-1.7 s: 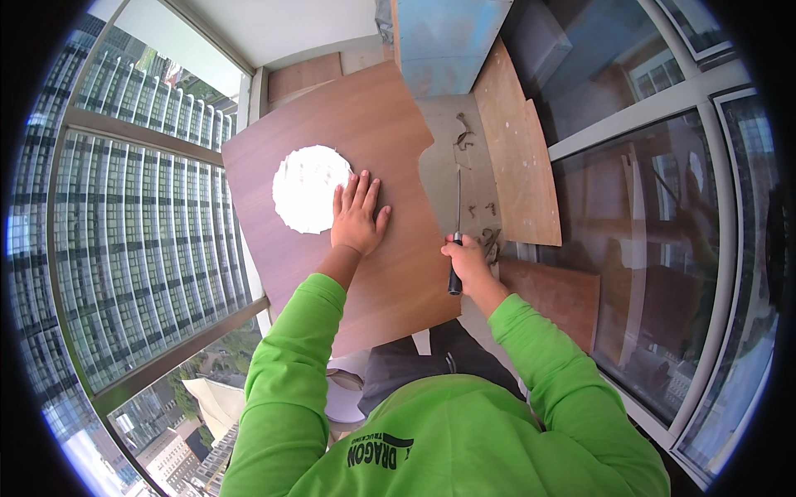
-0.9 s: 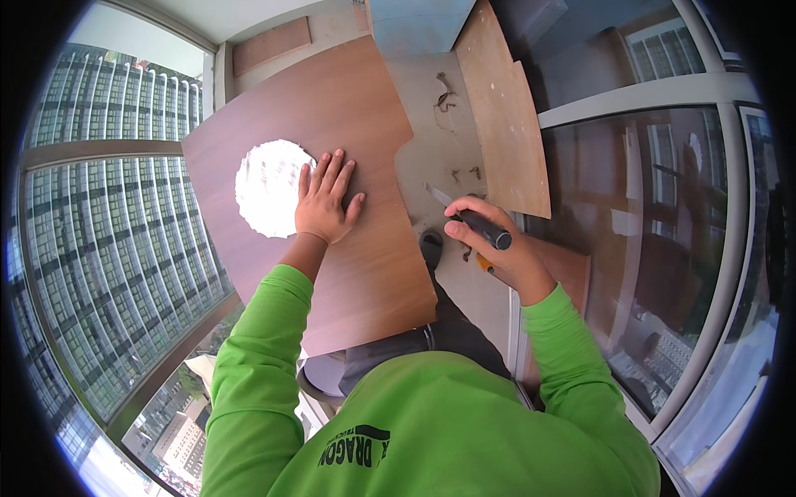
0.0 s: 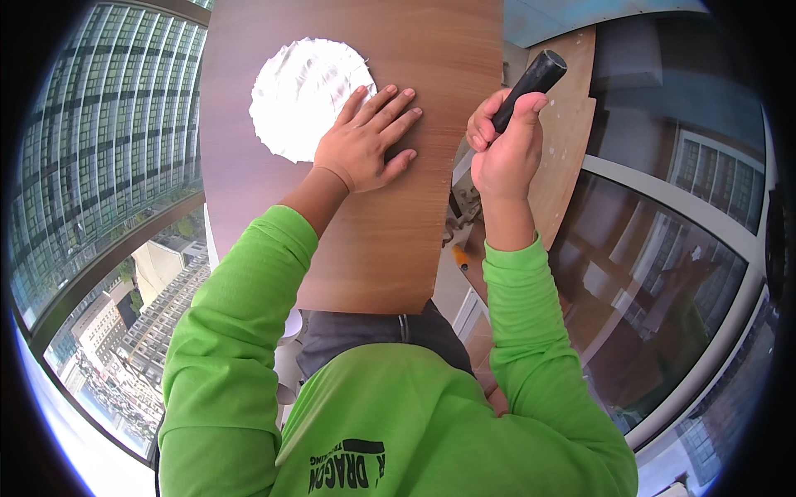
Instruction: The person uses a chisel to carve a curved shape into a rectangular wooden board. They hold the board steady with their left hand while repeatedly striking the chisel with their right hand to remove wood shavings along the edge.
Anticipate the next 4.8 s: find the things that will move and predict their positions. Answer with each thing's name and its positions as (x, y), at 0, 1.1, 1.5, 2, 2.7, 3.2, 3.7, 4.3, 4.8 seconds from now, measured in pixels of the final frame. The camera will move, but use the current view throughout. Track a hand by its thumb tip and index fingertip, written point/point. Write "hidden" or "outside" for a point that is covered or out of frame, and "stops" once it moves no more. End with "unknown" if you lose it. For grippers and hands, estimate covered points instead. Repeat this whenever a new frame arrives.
black-handled chisel: (494, 127) (483, 115) (495, 125) (472, 117) (485, 101) (480, 100) (497, 135) (482, 101) (482, 80)
right hand: (545, 95)/(492, 109) (520, 77)/(483, 96) (490, 80)/(480, 98) (459, 63)/(465, 82) (474, 54)/(494, 79) (465, 61)/(482, 81) (478, 91)/(490, 117) (459, 63)/(471, 87) (471, 19)/(483, 55)

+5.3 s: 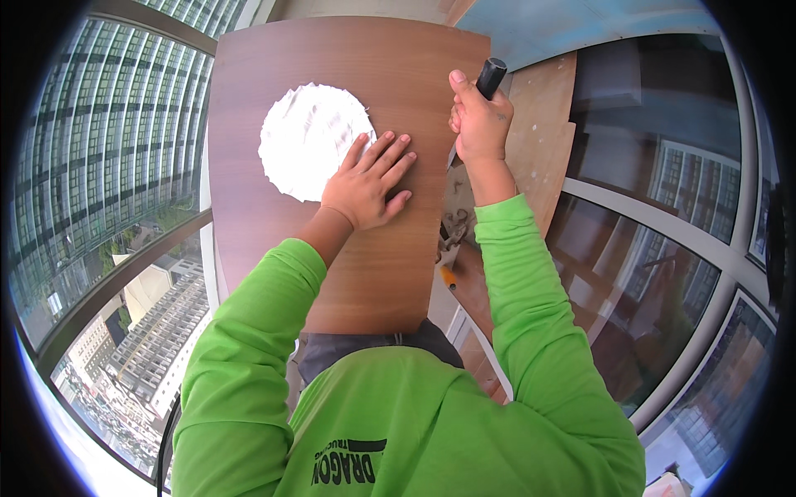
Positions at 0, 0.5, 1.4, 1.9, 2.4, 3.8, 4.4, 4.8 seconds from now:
black-handled chisel: (468, 121) (476, 135) (468, 97) (477, 126) (519, 95) (486, 99) (476, 44) (473, 38)
right hand: (450, 69)/(464, 92) (460, 88)/(474, 113) (448, 65)/(461, 79) (473, 81)/(474, 100) (580, 28)/(531, 45) (528, 37)/(497, 62) outside/(481, 21) outside/(478, 19)

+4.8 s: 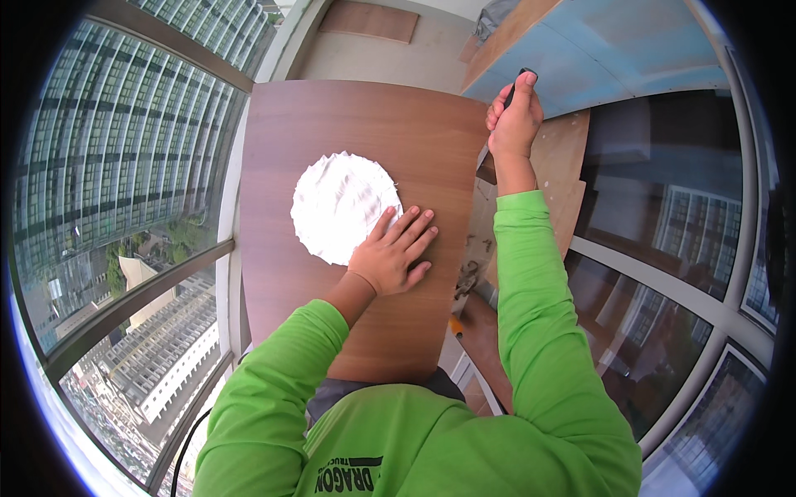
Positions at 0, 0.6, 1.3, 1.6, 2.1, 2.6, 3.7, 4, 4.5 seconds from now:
black-handled chisel: (500, 116) (501, 143) (507, 96) (500, 85) (505, 97) (494, 81) (484, 136) (477, 125) (488, 120)
thin brown laminate strip: (488, 165) (488, 165) (488, 165) (488, 165) (488, 165) (488, 165) (476, 130) (469, 150) (503, 130)
right hand: (531, 73)/(506, 95) (539, 99)/(513, 117) (542, 50)/(516, 71) (525, 48)/(504, 70) (538, 54)/(515, 78) (520, 41)/(502, 65) (473, 113)/(469, 102) (466, 109)/(465, 105) (476, 101)/(475, 102)

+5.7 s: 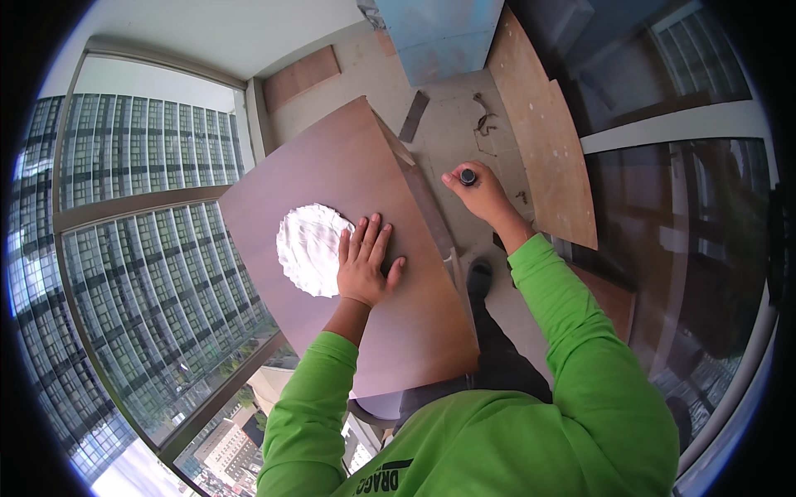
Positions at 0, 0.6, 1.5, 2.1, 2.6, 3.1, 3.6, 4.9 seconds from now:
black-handled chisel: (466, 183) (461, 258) (493, 268) (462, 193) (404, 134) (403, 136) (406, 135) (416, 160)
left hand: (399, 259)/(387, 225) (400, 253)/(387, 219) (384, 213)/(370, 181) (352, 174)/(329, 148) unknown
right hand: (445, 175)/(457, 178) (441, 257)/(450, 257) (479, 271)/(486, 256) (462, 208)/(459, 186) (391, 133)/(405, 125) (388, 134)/(402, 124) (390, 130)/(401, 125) (405, 156)/(417, 147)

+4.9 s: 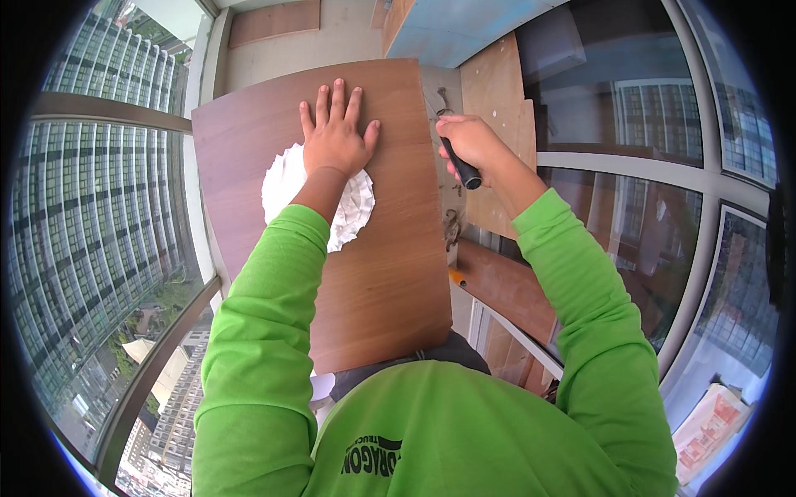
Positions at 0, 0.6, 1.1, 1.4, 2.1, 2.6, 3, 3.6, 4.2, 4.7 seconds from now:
black-handled chisel: (442, 129) (447, 140) (450, 152) (456, 165) (455, 190) (466, 209) (454, 226) (460, 239) (454, 265) (460, 281)
right hand: (441, 122)/(439, 118) (446, 133)/(445, 128) (450, 149)/(447, 143) (454, 163)/(452, 156) (454, 185)/(453, 176) (465, 206)/(458, 196) (453, 215)/(450, 205) (463, 231)/(458, 220) (454, 260)/(449, 250) (460, 277)/(453, 269)

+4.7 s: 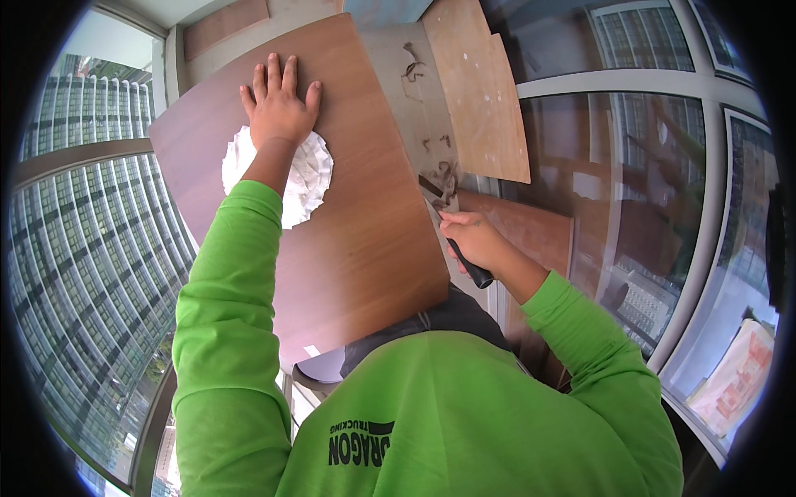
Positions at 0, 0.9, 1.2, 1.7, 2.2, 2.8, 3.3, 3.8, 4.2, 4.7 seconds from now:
black-handled chisel: (445, 229) (478, 240) (487, 229) (481, 196) (414, 14) outside outside outside stops
right hand: (443, 224)/(437, 217) (475, 252)/(473, 230) (500, 245)/(477, 229) (472, 209)/(465, 193) outside outside outside outside outside outside

